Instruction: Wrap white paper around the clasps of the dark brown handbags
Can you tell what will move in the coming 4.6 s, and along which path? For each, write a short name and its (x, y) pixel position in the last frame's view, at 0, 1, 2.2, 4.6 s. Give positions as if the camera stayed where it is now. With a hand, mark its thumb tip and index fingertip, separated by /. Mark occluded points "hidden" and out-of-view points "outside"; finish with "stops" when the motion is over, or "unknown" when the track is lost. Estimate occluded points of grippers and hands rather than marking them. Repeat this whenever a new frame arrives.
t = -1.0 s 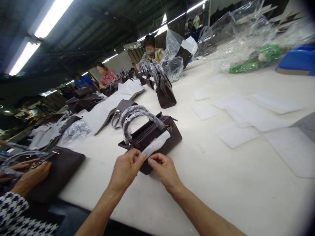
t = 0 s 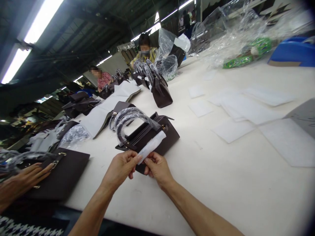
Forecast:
dark brown handbag: (149, 140) (143, 150) (157, 147) (167, 91)
white paper wrap: (152, 146) (150, 147) hidden (154, 87)
left hand: (142, 156)/(140, 162) (136, 157)/(123, 147) (149, 155)/(142, 146) (119, 119)/(122, 120)
right hand: (145, 159)/(144, 160) (163, 138)/(164, 119) (163, 162)/(163, 144) (156, 116)/(155, 113)

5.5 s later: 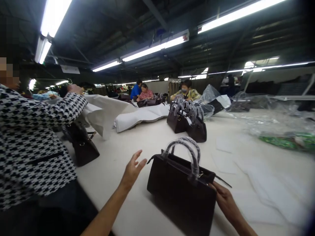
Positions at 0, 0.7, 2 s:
dark brown handbag: (181, 193) (202, 215) (188, 208)
left hand: (145, 159)/(143, 152) (166, 196)/(165, 185) (145, 177)/(142, 173)
right hand: (207, 184)/(201, 180) (235, 207)/(227, 196) (240, 219)/(238, 204)

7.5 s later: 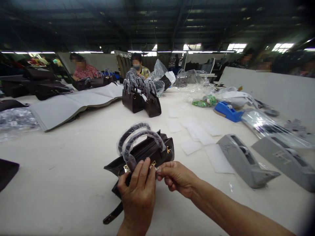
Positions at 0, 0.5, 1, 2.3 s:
dark brown handbag: (143, 163) (144, 161) (144, 161) (149, 159)
left hand: (153, 174)/(157, 168) (157, 178)/(160, 175) (157, 175)/(161, 168) (156, 172)/(159, 162)
right hand: (158, 172)/(160, 173) (161, 173)/(161, 173) (161, 175)/(162, 174) (165, 169)/(164, 172)

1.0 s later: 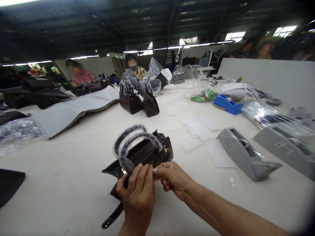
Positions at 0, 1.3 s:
left hand: (152, 176)/(155, 169) (152, 173)/(153, 163)
right hand: (157, 175)/(158, 175) (161, 169)/(160, 172)

